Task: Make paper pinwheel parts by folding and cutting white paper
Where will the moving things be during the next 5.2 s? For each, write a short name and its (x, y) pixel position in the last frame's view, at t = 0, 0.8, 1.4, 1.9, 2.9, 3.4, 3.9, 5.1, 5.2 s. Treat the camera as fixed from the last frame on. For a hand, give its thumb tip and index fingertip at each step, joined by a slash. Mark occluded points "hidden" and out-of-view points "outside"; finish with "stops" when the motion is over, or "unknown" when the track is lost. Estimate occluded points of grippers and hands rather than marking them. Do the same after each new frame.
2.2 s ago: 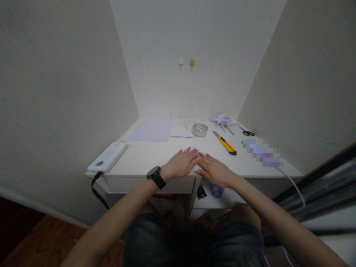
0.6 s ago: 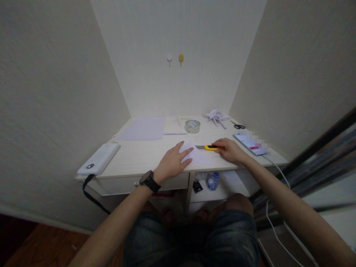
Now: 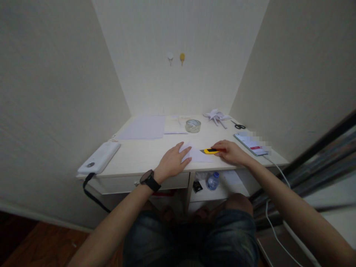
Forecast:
left hand: (191, 159)/(190, 148) (193, 155)/(191, 146) (195, 155)/(186, 145) (195, 155)/(186, 145) (187, 155)/(186, 146) (184, 156)/(184, 148) stops
right hand: (216, 152)/(209, 150) (214, 156)/(207, 153) (216, 159)/(208, 155) (199, 156)/(203, 155) (199, 157)/(203, 157) (199, 156)/(203, 156) (200, 158)/(203, 157) (210, 157)/(206, 157) (213, 157)/(208, 157)

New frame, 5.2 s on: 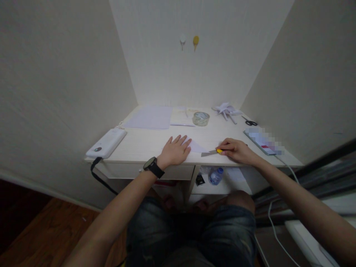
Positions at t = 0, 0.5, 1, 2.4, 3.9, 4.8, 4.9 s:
yellow utility knife: (224, 151) (228, 149) (225, 145) (218, 145) (213, 146) stops
folded white paper: (191, 146) (193, 146) (192, 146) (191, 143) (185, 142) stops
left hand: (190, 148)/(191, 140) (195, 153)/(192, 141) (189, 153)/(188, 155) (185, 147)/(183, 135) (193, 144)/(187, 135) (187, 142)/(186, 134) (187, 142)/(186, 135)
right hand: (220, 152)/(215, 151) (221, 150)/(216, 148) (220, 146)/(215, 143) (207, 143)/(204, 141) (198, 143)/(203, 146) (199, 146)/(203, 146) (202, 147)/(203, 146)

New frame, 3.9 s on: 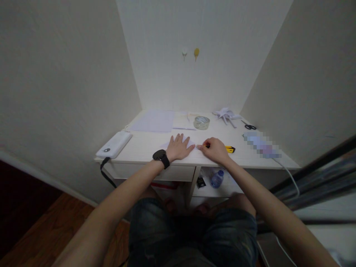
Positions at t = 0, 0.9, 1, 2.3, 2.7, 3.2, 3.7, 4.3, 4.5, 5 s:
yellow utility knife: (213, 148) (212, 148) (212, 148) (215, 148) (222, 147) (232, 147) (238, 148) stops
folded white paper: (186, 144) (187, 144) (188, 144) (188, 144) (187, 142) (191, 135) (196, 136) (197, 140) (194, 140) (189, 140)
left hand: (194, 146)/(189, 138) (188, 144)/(187, 137) (188, 144)/(187, 137) (186, 150)/(187, 142) (180, 146)/(184, 145) (186, 136)/(190, 136) (197, 149)/(188, 129) (204, 150)/(198, 136) (195, 141)/(195, 137) (179, 138)/(175, 126)
right hand: (199, 145)/(204, 148) (199, 148)/(204, 148) (202, 149)/(204, 148) (210, 150)/(207, 148) (215, 146)/(212, 145) (211, 138)/(209, 136) (203, 139)/(207, 141) (202, 139)/(202, 135) (202, 139)/(203, 134) (207, 151)/(203, 144)

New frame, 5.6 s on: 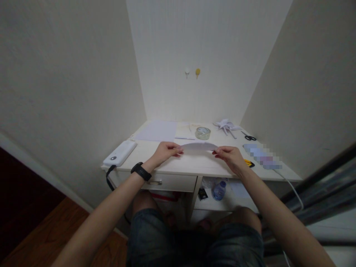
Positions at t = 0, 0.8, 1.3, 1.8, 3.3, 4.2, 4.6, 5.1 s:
yellow utility knife: (244, 161) (244, 161) (244, 161) (244, 161) (244, 161) (229, 159) (227, 161) (225, 160)
folded white paper: (199, 148) (190, 155) (193, 154) (197, 155) stops
left hand: (184, 150)/(183, 150) (184, 156)/(180, 157) (195, 169)/(194, 159) (191, 170)/(192, 160) (201, 156)/(202, 150) (199, 156)/(199, 149) (199, 156)/(198, 150) (201, 157)/(200, 151)
right hand: (214, 151)/(214, 151) (196, 172)/(194, 160) (195, 173)/(195, 160) (210, 168)/(206, 160) (218, 167)/(216, 161) (226, 160)/(222, 157) (225, 162)/(220, 158) (219, 161)/(217, 159)

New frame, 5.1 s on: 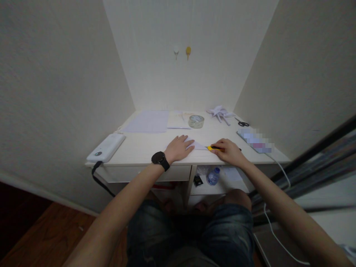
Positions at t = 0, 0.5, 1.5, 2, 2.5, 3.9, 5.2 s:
yellow utility knife: (219, 148) (218, 149) (217, 146) (221, 148) (226, 147) (215, 143) (212, 144)
folded white paper: (192, 145) (193, 144) (193, 145) (191, 144) (191, 144) (177, 135) (184, 142)
left hand: (194, 147)/(193, 141) (193, 147)/(194, 140) (192, 147)/(194, 140) (194, 148)/(194, 140) (189, 148)/(186, 145) (172, 133)/(174, 136) (188, 144)/(189, 140)
right hand: (212, 150)/(210, 147) (213, 150)/(209, 147) (212, 148)/(208, 146) (218, 148)/(213, 147) (223, 149)/(218, 147) (210, 142)/(208, 140) (204, 144)/(202, 142)

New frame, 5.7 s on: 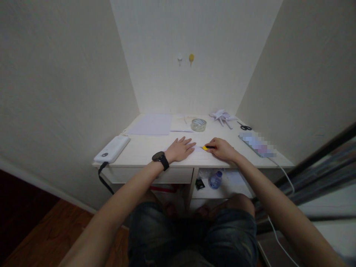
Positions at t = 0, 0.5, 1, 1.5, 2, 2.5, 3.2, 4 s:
yellow utility knife: (213, 148) (216, 149) (214, 148) (214, 149) (213, 148) (224, 146) (224, 144) (215, 142)
right hand: (208, 149)/(204, 146) (211, 151)/(207, 148) (201, 147)/(206, 148) (202, 150)/(206, 149) (207, 150)/(205, 149) (218, 147)/(218, 146) (217, 141)/(222, 142) (217, 146)/(215, 149)

